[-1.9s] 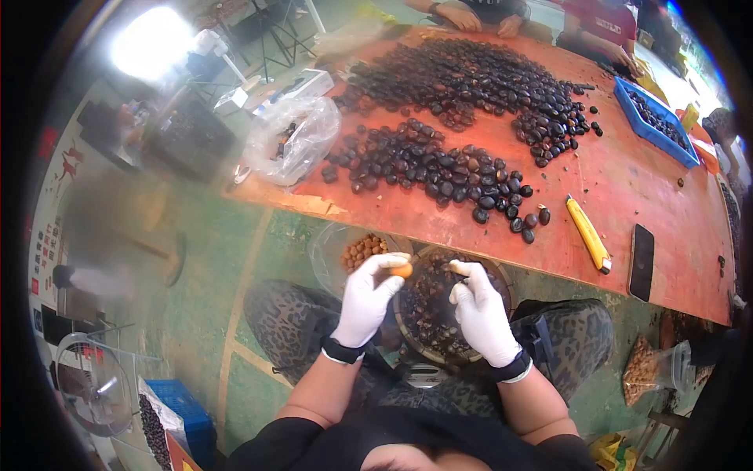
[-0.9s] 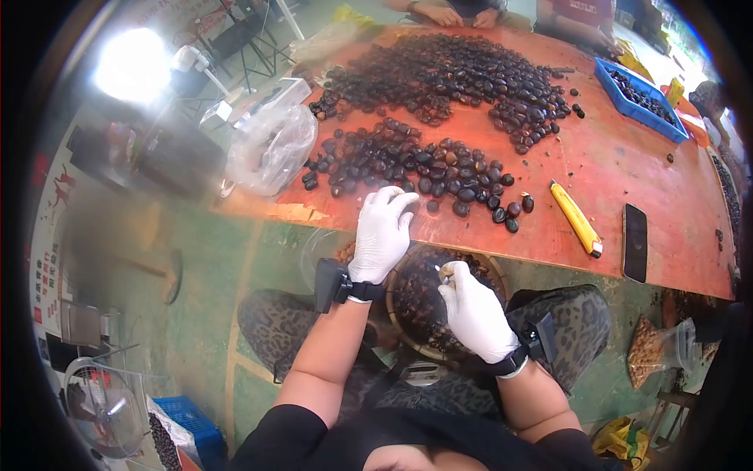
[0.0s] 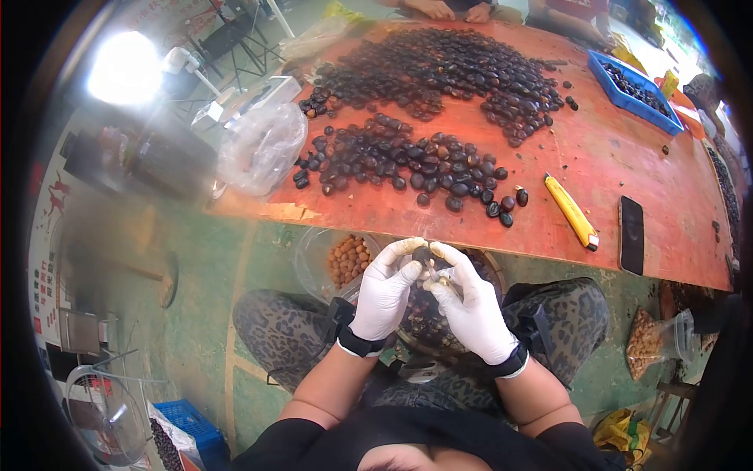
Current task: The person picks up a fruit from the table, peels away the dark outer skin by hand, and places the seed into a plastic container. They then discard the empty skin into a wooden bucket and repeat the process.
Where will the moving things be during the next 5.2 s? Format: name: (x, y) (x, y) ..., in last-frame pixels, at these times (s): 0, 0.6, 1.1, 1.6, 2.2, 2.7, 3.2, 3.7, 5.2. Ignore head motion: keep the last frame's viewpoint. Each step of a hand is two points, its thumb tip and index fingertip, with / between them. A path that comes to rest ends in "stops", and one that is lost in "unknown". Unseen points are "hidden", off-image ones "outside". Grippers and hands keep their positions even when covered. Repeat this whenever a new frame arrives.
dark fruit with orange seed: (421, 254) (424, 261) (416, 259) (416, 264) (410, 263) (412, 265) (407, 265) (405, 270) (402, 272)
left hand: (419, 265)/(419, 244) (412, 263)/(420, 245) (419, 273)/(415, 248) (425, 272)/(421, 253) (415, 274)/(413, 248) (417, 273)/(418, 250) (408, 273)/(406, 252) (413, 281)/(411, 259) (401, 278)/(405, 258)
right hand: (434, 289)/(437, 247) (449, 270)/(445, 245) (433, 289)/(439, 252) (434, 287)/(432, 253) (428, 293)/(434, 263) (426, 289)/(424, 257) (423, 299)/(421, 259) (423, 293)/(416, 263) (421, 290)/(416, 264)

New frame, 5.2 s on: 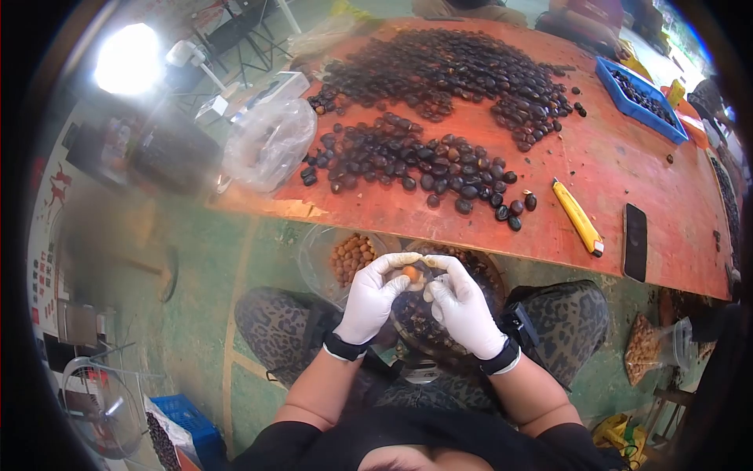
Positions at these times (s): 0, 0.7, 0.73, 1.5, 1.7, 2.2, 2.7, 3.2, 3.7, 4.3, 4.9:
dark fruit with orange seed: (408, 183) (408, 183) (407, 184) (425, 256) (427, 261) (423, 254) (421, 263) (426, 269) (411, 261) (418, 266) (414, 267)
left hand: (411, 279)/(414, 259) (405, 200)/(395, 179) (409, 198)/(397, 178) (427, 272)/(424, 248) (429, 275)/(426, 250) (422, 269)/(425, 239) (429, 276)/(427, 246) (429, 279)/(431, 252) (413, 271)/(411, 243) (422, 278)/(416, 251) (416, 279)/(416, 253)
right hand: (430, 291)/(425, 265) (438, 294)/(439, 263) (438, 294)/(439, 263) (438, 288)/(440, 245) (440, 286)/(440, 251) (438, 287)/(448, 258) (432, 293)/(434, 252) (451, 272)/(445, 253) (439, 288)/(441, 251) (432, 293)/(429, 255) (450, 278)/(446, 252)

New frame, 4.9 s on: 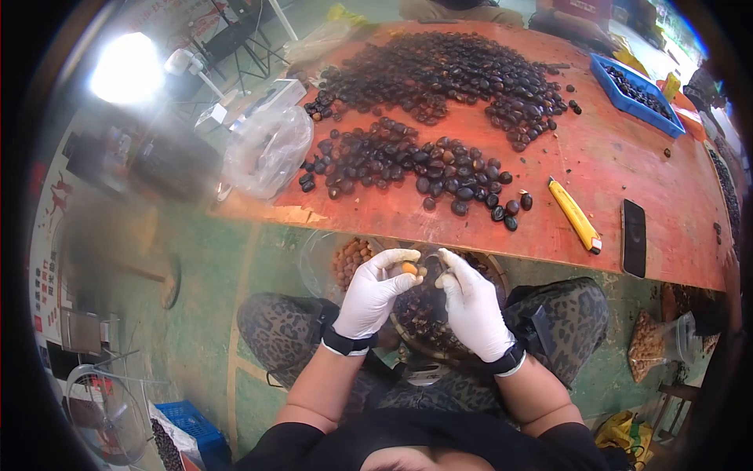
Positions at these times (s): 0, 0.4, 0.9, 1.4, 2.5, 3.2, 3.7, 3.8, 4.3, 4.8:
small peeling knife: hidden (442, 281) (427, 283) (429, 286) (428, 285) (421, 288) (422, 281) (422, 279) (423, 273) (422, 272)
left hand: (413, 281)/(412, 255) (411, 276)/(402, 251) (416, 282)/(408, 258) (418, 281)/(409, 259) (413, 286)/(400, 264) (403, 274)/(403, 258) (403, 279)/(407, 259) (399, 281)/(402, 261) (337, 202)/(320, 186) (340, 202)/(328, 188)
right hand: (447, 279)/(442, 254) (437, 293)/(438, 255) (428, 297)/(423, 258) (425, 295)/(421, 258) (424, 295)/(423, 257) (422, 299)/(419, 256) (429, 290)/(423, 263) (431, 288)/(426, 260) (430, 293)/(433, 268) (427, 293)/(430, 270)

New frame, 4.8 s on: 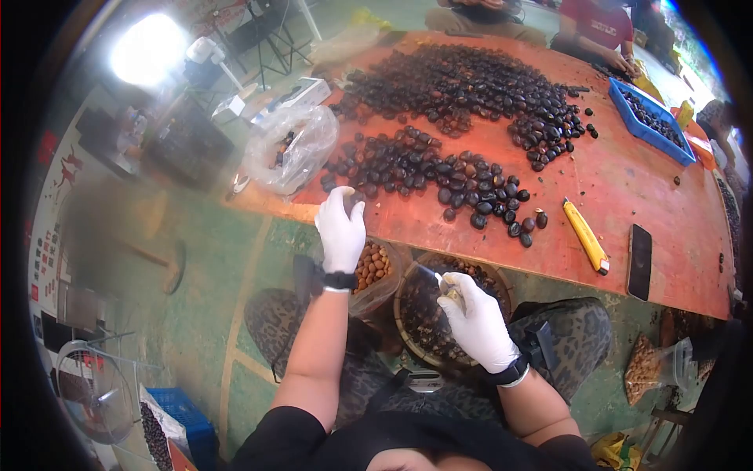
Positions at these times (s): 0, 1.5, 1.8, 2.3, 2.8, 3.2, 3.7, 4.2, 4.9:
dark fruit with orange seed: (352, 199) (433, 267) (435, 268) (436, 265) (433, 270) (432, 273) (434, 272) (433, 283) (429, 272)
left hand: (362, 205)/(351, 190) (428, 278)/(427, 254) (431, 283)/(427, 260) (429, 273)/(430, 252) (429, 277)/(432, 256) (435, 281)/(436, 262) (432, 282)/(431, 265) (422, 294)/(424, 275) (425, 281)/(418, 260)
right hand: (444, 301)/(448, 279) (446, 307)/(452, 269) (446, 305)/(449, 269) (454, 290)/(452, 263) (444, 301)/(447, 259) (446, 294)/(447, 263) (443, 295)/(446, 265) (479, 274)/(479, 244) (441, 308)/(442, 266)

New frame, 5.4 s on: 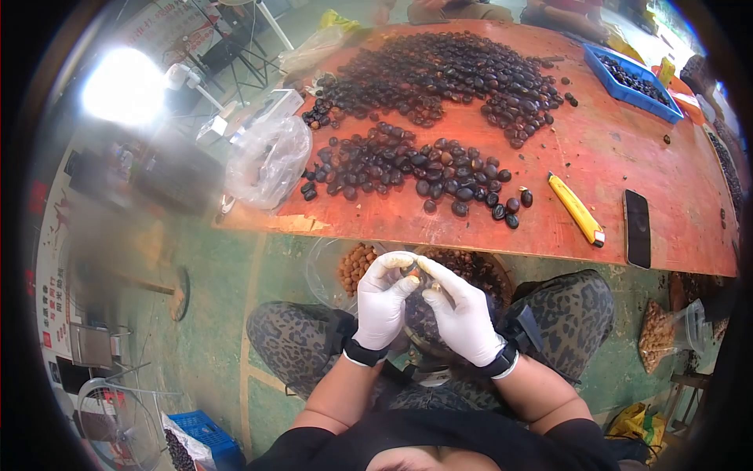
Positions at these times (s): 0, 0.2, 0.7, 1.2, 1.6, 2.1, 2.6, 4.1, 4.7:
dark fruit with orange seed: (411, 271) (410, 272) (404, 279) (402, 285) (398, 276) (403, 276) (403, 277) hidden hidden
small peeling knife: (432, 285) (430, 286) (442, 292) (453, 298) (431, 292) (428, 298) (428, 300) (421, 293) (431, 288)
left hand: (415, 280)/(407, 261) (418, 279)/(409, 258) (410, 287)/(419, 260) (407, 297)/(417, 274) (405, 285)/(399, 259) (409, 291)/(398, 263) (411, 291)/(399, 264) (341, 261)/(337, 244) (361, 205)/(347, 191)
right hand: (427, 294)/(424, 261) (428, 293)/(425, 266) (425, 305)/(414, 276) (453, 273)/(436, 255) (425, 306)/(427, 260) (422, 308)/(417, 268) (423, 307)/(416, 267) (435, 301)/(422, 278) (455, 299)/(458, 293)

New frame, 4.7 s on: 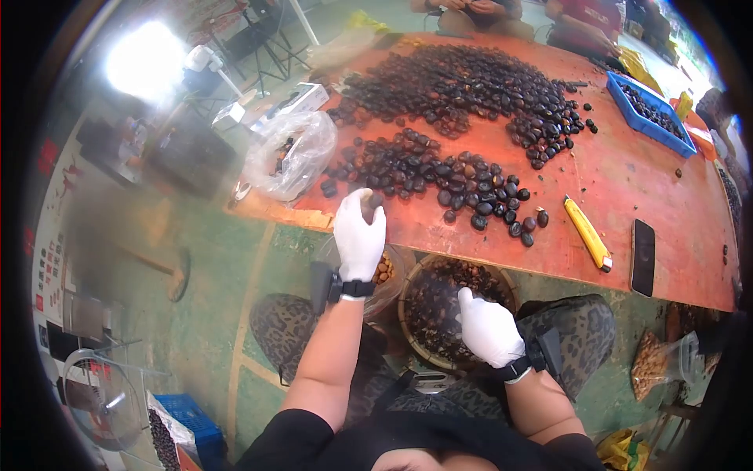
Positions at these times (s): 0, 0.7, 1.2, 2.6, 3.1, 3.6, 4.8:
dark fruit with orange seed: (373, 201) (438, 271) (434, 277) (432, 280) (435, 283) (437, 283) (433, 273)
small peeling knife: (447, 297) (462, 291) hidden (443, 293) (445, 296) (447, 293) (451, 300)
left hand: (382, 209)/(370, 193) (438, 286)/(435, 252) (438, 289)/(433, 265) (424, 280)/(437, 265) (427, 281)/(441, 268) (429, 283)/(440, 268) (424, 278)/(425, 259)
right hand: (465, 310)/(468, 305) (453, 299)/(448, 269) (449, 305)/(449, 265) (445, 306)/(442, 269) (450, 309)/(444, 273) (448, 308)/(444, 273) (441, 312)/(445, 264)

